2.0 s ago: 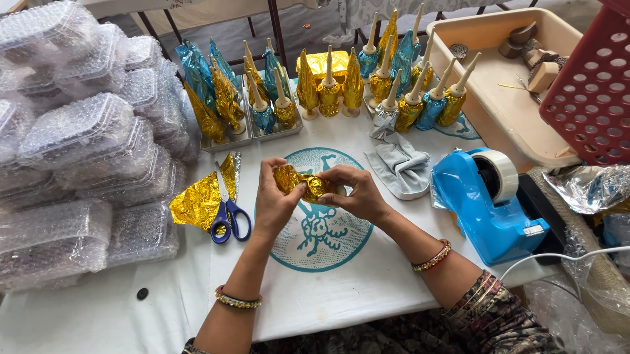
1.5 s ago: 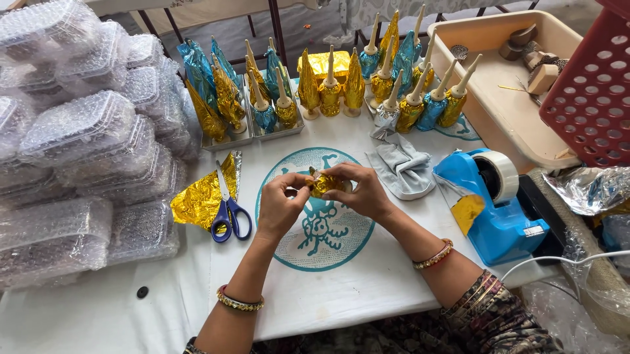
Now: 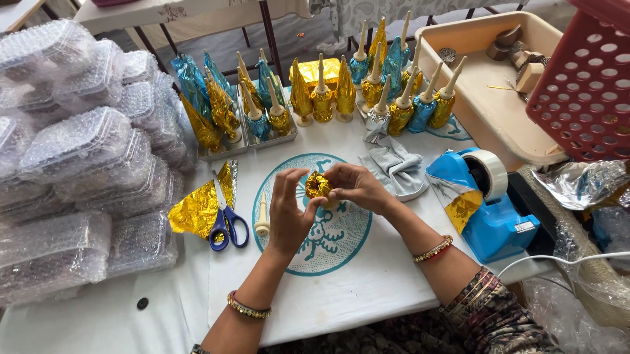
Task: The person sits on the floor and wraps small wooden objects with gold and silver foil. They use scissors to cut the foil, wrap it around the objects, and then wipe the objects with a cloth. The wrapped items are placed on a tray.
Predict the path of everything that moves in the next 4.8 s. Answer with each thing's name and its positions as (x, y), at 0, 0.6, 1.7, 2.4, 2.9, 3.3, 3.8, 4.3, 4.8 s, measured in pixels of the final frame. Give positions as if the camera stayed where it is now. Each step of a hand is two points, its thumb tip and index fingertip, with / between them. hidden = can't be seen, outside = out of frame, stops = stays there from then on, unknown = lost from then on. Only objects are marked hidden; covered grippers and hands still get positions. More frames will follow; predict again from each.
left hand: (329, 197)/(308, 173) (334, 201)/(327, 178) (339, 205)/(317, 178) (316, 205)/(310, 168) (310, 212)/(309, 169) (325, 207)/(312, 171) (331, 207)/(318, 179) (329, 203)/(316, 179) (326, 205)/(312, 181)
right hand: (329, 196)/(323, 178) (329, 177)/(325, 180) (322, 212)/(316, 180) (324, 207)/(318, 178) (326, 206)/(321, 181) (322, 209)/(319, 183) (322, 209)/(319, 183) (325, 207)/(313, 188) (330, 207)/(315, 194)

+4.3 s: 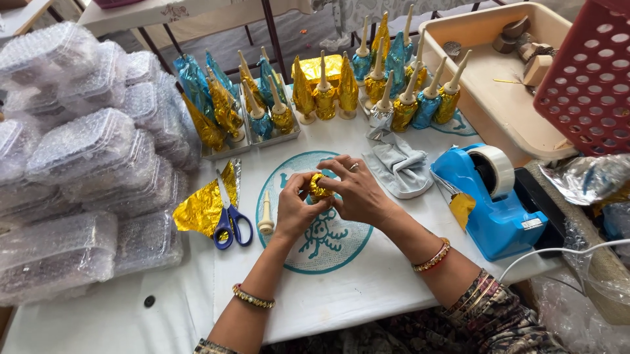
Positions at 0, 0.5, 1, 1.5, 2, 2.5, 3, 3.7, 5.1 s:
gold foil-wrapped wooden cup: (319, 186) (318, 190) (329, 184) (313, 191) (313, 192) (316, 190) (315, 191) (317, 190) (319, 203)
tapered wooden stem: (266, 214) (266, 214) (262, 219) (308, 167) (312, 177) (313, 168) (317, 169) (318, 169) (323, 176)
left hand: (334, 199)/(321, 176) (331, 202)/(318, 178) (330, 200)/(317, 177) (329, 203)/(314, 183) (329, 203)/(315, 184) (329, 202)/(316, 183) (331, 199)/(318, 180) (331, 197)/(320, 178) (304, 210)/(303, 169)
right hand: (330, 204)/(318, 185) (335, 203)/(320, 190) (265, 216)/(250, 220) (302, 167)/(300, 162) (308, 180)/(305, 172) (305, 176)/(305, 164) (309, 172)/(315, 163) (310, 181)/(317, 172) (316, 188)/(318, 179)

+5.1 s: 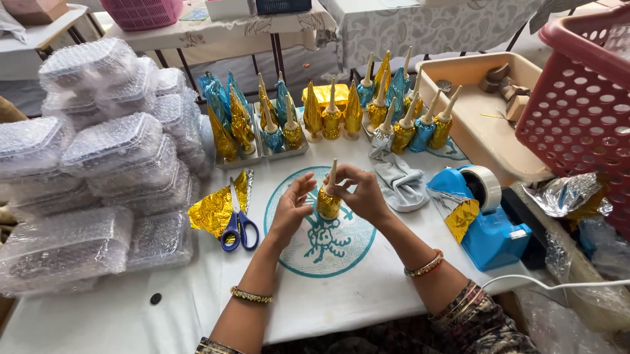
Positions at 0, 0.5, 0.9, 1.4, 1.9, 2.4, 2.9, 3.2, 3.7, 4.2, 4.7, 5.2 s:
gold foil-wrapped wooden cup: (329, 204) (348, 143) (353, 140) (357, 139) (350, 137) (347, 136) (354, 136) stops
tapered wooden stem: (333, 178) (353, 118) (358, 116) (361, 115) (356, 112) stops
left hand: (312, 210)/(313, 173) (301, 196)/(299, 172) stops
right hand: (327, 189)/(329, 181) (348, 121)/(353, 115) (351, 111)/(357, 102) (356, 106)/(358, 92) (351, 104)/(356, 92) (348, 97)/(356, 95) (348, 98)/(361, 95) (350, 96)/(360, 92) (349, 97)/(362, 94) (349, 90)/(356, 70) (346, 85)/(343, 81) (317, 201)/(312, 193)

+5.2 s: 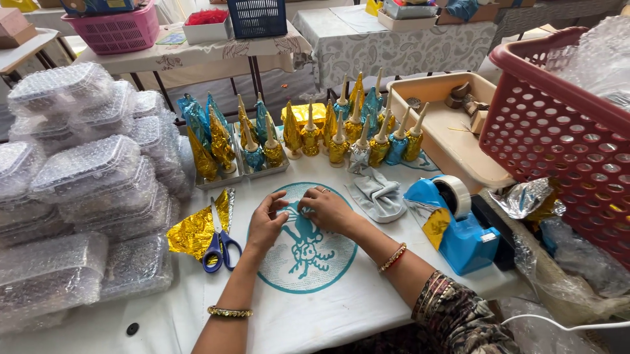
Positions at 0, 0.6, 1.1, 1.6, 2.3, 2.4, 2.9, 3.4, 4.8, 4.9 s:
silver foil sheet: (522, 198) (522, 198) (522, 198) (522, 198) (547, 161) (484, 156) (292, 208) (298, 217) (314, 215) (311, 214)
gold foil piece: hidden hidden hidden hidden (547, 183) (475, 184) (331, 181) (332, 178) (341, 166) (351, 153)
left hand: (288, 215)/(286, 193) (301, 215)/(300, 215) (305, 206)/(299, 212) (304, 201)/(306, 197) (308, 204)/(310, 200) (310, 202)/(311, 200) (289, 203)/(289, 180) (290, 217)/(292, 185) (307, 247)/(298, 191) (305, 247)/(295, 190)
right hand: (305, 216)/(299, 210) (311, 215)/(306, 213) (343, 178)/(343, 180) (548, 194)/(532, 188) (559, 178)/(572, 183) (471, 184)/(477, 187) (302, 233)/(299, 227) (331, 208)/(325, 174) (353, 180)/(352, 178) (370, 170)/(366, 170)

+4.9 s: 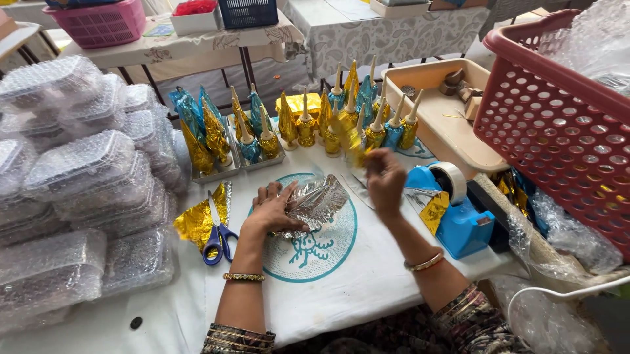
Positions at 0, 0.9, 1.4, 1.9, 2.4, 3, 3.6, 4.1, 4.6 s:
silver foil sheet: (313, 205) (299, 200) (299, 200) (299, 200) (299, 200) (291, 204) (295, 199) (299, 199) (293, 199)
gold foil piece: (351, 143) (515, 174) (513, 180) (508, 176) stops
left hand: (308, 236)/(297, 181) (308, 236)/(314, 200) (306, 239)/(313, 203) (310, 238)/(316, 203) (303, 241)/(314, 205) (286, 243)/(294, 197) (280, 209)/(262, 221) (279, 222)/(271, 200) (256, 220)/(247, 197)
right hand: (370, 159)/(366, 159) (524, 200)/(504, 187) (533, 200)/(515, 176) (521, 203)/(514, 179) (367, 200)/(350, 187) (302, 234)/(292, 191) (299, 239)/(287, 198) (291, 239)/(277, 209) (288, 238)/(277, 209)

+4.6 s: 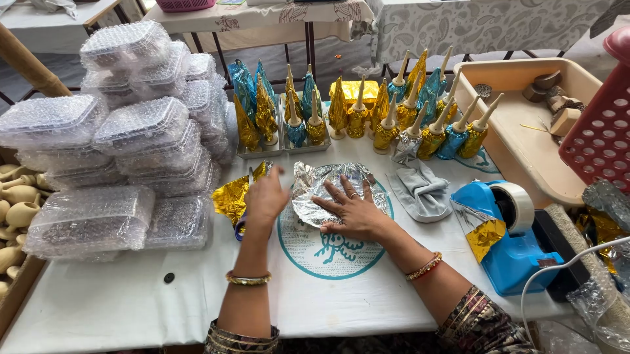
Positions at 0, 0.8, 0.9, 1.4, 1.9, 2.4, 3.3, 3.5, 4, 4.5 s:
light grey cloth: (421, 191) (421, 191) (424, 196) (345, 190) (352, 177) (355, 181) (336, 186) (334, 186) (326, 186) (335, 175)
left hand: (291, 204)/(285, 180) (352, 226)/(347, 191) (354, 228)/(348, 191) (353, 222)/(324, 162) (352, 227)/(348, 182) (340, 221)/(338, 184) (314, 296)/(313, 241) outside/(201, 302) outside outside
right hand: (320, 230)/(314, 198) (382, 182)/(381, 165) (403, 191)/(404, 164) (342, 212)/(334, 178) (338, 224)/(333, 195) (343, 218)/(339, 193) (338, 225)/(334, 203) (338, 222)/(333, 198) (338, 223)/(333, 201) (333, 219)/(334, 196)

